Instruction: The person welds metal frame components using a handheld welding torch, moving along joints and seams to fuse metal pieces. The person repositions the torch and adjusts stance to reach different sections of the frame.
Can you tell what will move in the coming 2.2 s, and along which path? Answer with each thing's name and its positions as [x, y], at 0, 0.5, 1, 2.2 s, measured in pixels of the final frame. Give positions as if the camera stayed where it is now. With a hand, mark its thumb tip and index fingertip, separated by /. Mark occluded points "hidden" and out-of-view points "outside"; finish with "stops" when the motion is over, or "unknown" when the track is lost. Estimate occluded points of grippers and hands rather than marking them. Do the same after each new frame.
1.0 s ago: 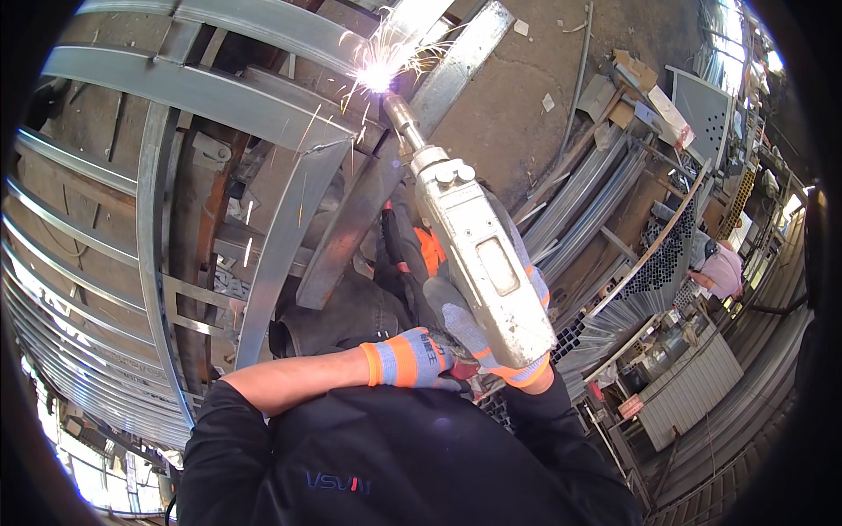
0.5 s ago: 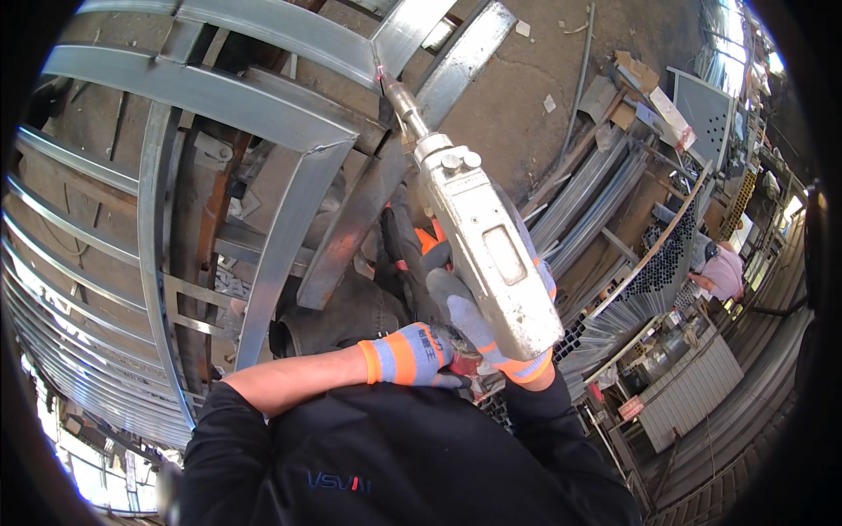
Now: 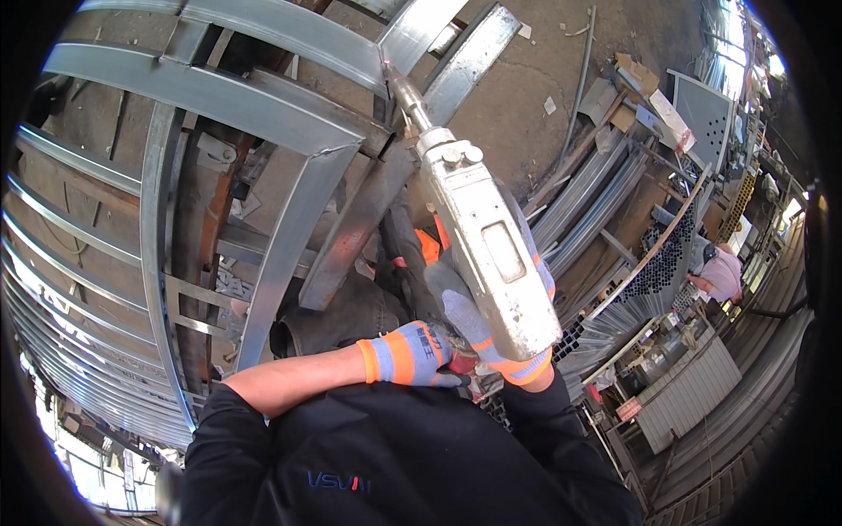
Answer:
silver handheld laser welding torch: [478, 229] [482, 232] [482, 238] [485, 251]
right hand: [436, 290]/[452, 225] [433, 294]/[446, 239] [433, 306]/[454, 241] [438, 308]/[449, 258]

